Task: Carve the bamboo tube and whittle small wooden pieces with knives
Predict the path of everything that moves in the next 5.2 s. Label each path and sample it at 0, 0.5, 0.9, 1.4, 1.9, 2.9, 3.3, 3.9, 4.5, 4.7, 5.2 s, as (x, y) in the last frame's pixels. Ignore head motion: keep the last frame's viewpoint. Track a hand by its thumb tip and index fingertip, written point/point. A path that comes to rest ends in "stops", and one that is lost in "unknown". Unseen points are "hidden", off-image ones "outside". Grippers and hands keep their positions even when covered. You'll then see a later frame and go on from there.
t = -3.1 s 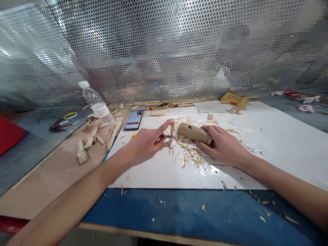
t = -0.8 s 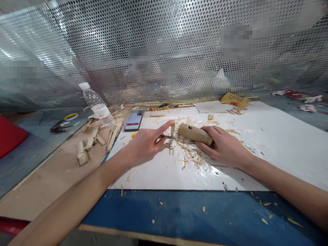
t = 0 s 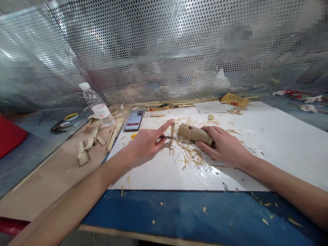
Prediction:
left hand: (165, 139)/(172, 120) (164, 139)/(173, 119) (164, 140)/(173, 120) (165, 140)/(173, 121) (163, 141)/(173, 123) (163, 135)/(165, 133) (164, 139)/(167, 138) (168, 140)/(170, 137) (167, 140)/(173, 120) stops
right hand: (198, 142)/(200, 132) (198, 142)/(200, 132) (198, 142)/(200, 132) (199, 140)/(201, 129) (173, 130)/(171, 127) (181, 126)/(172, 118) (181, 127)/(171, 120) (177, 129)/(169, 123) (176, 129)/(173, 123) (176, 129)/(173, 124) (176, 130)/(174, 126)

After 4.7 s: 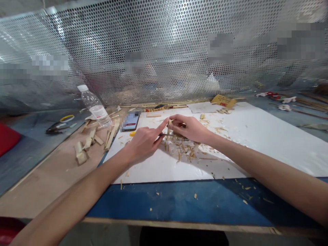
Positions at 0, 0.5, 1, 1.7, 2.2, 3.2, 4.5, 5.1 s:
right hand: (169, 126)/(167, 122) (169, 127)/(167, 124) (169, 126)/(168, 124) (190, 136)/(194, 130) (198, 139)/(196, 129) (191, 140)/(191, 124) (191, 142)/(194, 132) (192, 144)/(194, 133)

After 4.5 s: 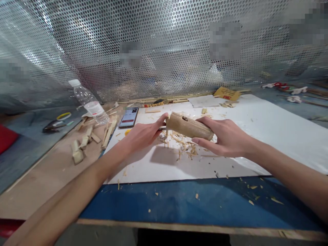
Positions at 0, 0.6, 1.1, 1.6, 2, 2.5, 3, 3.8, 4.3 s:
bamboo tube with carved hole: (190, 127) (190, 129) (190, 128) (200, 118) (203, 119) stops
small flat bamboo piece: (167, 127) (167, 125) (168, 124) (178, 128) (175, 127) (170, 126) (172, 127) stops
yellow-handled carving knife: (161, 128) (161, 128) (163, 132) (159, 128) (154, 126) (151, 123) (154, 126) stops
left hand: (159, 131)/(165, 113) (158, 132)/(163, 115) (161, 134)/(161, 134) (158, 133)/(160, 129) (153, 129)/(155, 127) (153, 124)/(156, 121) (157, 128)/(160, 124) (156, 129)/(156, 127) (156, 129)/(156, 126)
right hand: (192, 139)/(195, 128) (193, 141)/(195, 129) (193, 140)/(195, 128) (201, 124)/(208, 121) (180, 130)/(176, 130) (166, 128)/(173, 129) (166, 129)/(174, 133) (166, 131)/(169, 135) (166, 129)/(172, 131)

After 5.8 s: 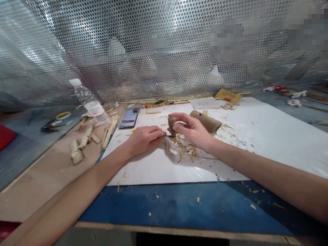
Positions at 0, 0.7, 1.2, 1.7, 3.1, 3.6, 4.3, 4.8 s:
bamboo tube with carved hole: (207, 122) (207, 122) (207, 122) (207, 122) (204, 122) (206, 117) (202, 134) (201, 133)
left hand: (161, 138)/(165, 138) (163, 137)/(164, 136) (163, 137)/(165, 133) (161, 138)/(164, 137) (163, 135)/(173, 118) (164, 135)/(172, 118) (167, 135)/(177, 119) (167, 136)/(174, 118)
right hand: (173, 128)/(169, 118) (170, 127)/(171, 121) (171, 128)/(170, 120) (171, 128)/(170, 120) (199, 132)/(203, 120) (207, 128)/(207, 111) (205, 146)/(201, 127) (202, 144)/(200, 126)

